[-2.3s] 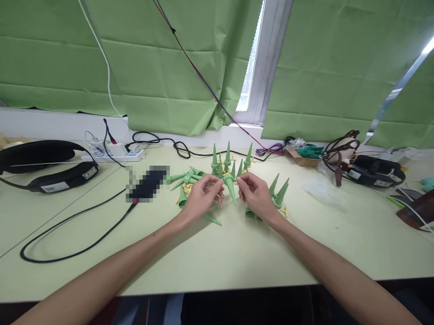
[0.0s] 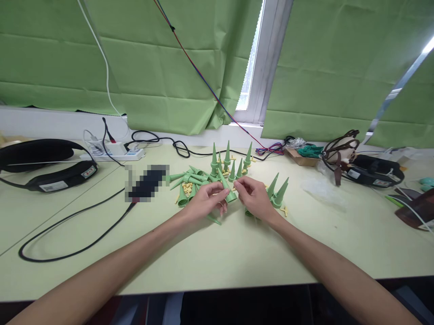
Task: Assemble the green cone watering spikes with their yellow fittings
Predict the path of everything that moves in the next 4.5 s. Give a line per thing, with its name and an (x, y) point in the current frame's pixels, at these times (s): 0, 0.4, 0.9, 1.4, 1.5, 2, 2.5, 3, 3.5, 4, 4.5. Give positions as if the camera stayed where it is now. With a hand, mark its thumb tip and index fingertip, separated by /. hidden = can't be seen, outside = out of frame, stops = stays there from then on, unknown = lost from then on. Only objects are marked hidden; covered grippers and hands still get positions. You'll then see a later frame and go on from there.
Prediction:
left hand: (233, 191)/(226, 198) (231, 194)/(226, 197) (229, 194)/(228, 186) (228, 184)/(228, 199) (230, 185)/(228, 200) (234, 193)/(226, 191) (226, 196)/(228, 192) (226, 190)/(224, 196) (231, 190)/(227, 200) (228, 195)/(231, 192) (228, 192)/(225, 195)

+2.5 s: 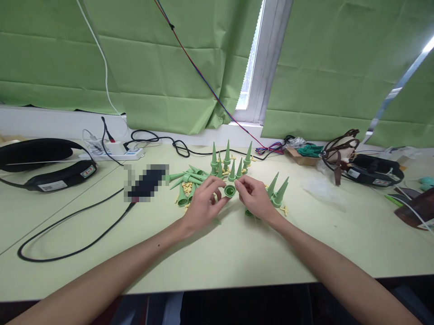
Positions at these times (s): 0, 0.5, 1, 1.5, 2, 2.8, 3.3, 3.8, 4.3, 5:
left hand: (226, 196)/(228, 191) (226, 190)/(224, 196) (231, 190)/(227, 199) (228, 195)/(231, 192) (228, 192)/(225, 195) (235, 195)/(223, 199) (228, 196)/(223, 197) (230, 187)/(229, 199) (230, 187)/(229, 195) (228, 196)/(229, 194)

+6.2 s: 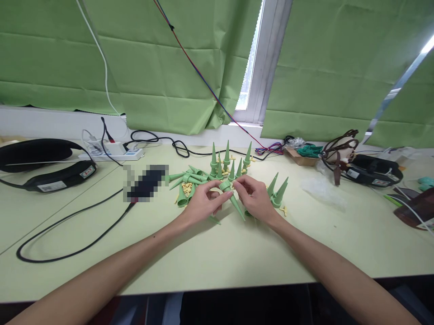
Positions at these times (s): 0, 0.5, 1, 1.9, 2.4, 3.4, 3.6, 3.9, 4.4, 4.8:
green cone watering spike with yellow fitting: (232, 197) (226, 190) (225, 188) (225, 190) (225, 188) (230, 186) (230, 190) (231, 193) (228, 190) (228, 189)
left hand: (233, 193)/(226, 192) (228, 195)/(229, 187) (229, 192)/(225, 187) (228, 186)/(226, 193) (229, 191)/(226, 188) (227, 183)/(226, 200) (227, 186)/(225, 201) (231, 194)/(226, 199) (229, 196)/(227, 190) (230, 195)/(227, 191)

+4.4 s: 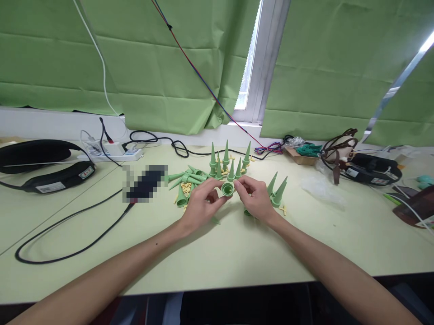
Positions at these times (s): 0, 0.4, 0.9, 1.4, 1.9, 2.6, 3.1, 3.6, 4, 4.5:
left hand: (229, 195)/(226, 190) (230, 194)/(226, 190) (223, 180)/(225, 200) (230, 188)/(229, 198) (232, 195)/(230, 190) (227, 194)/(231, 189) (226, 195)/(232, 190) (226, 189)/(222, 186) (228, 185)/(226, 199) (232, 195)/(226, 189)

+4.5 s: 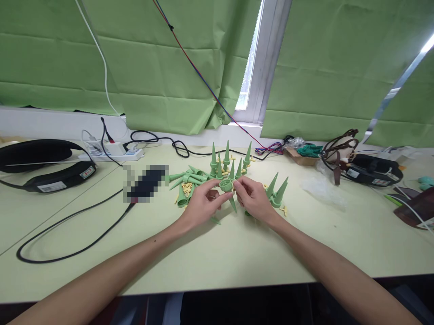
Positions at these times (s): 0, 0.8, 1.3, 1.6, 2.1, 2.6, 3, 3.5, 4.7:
left hand: (233, 195)/(226, 189) (228, 191)/(224, 190) (228, 184)/(231, 199) (230, 188)/(226, 199) (233, 196)/(224, 199) (228, 197)/(235, 191) (229, 195)/(233, 188) (227, 185)/(226, 203) (233, 197)/(228, 193)

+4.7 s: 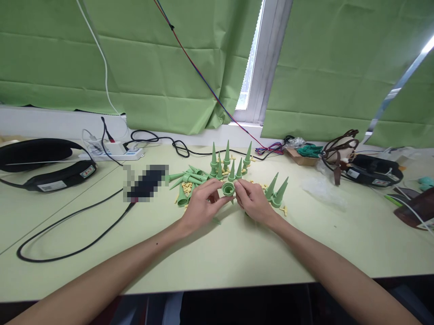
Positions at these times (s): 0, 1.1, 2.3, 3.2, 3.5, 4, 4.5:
left hand: (233, 197)/(228, 192) (225, 180)/(230, 200) (232, 197)/(232, 194) (228, 184)/(228, 199) (230, 187)/(227, 198) (233, 197)/(230, 188) (232, 193)/(226, 191)

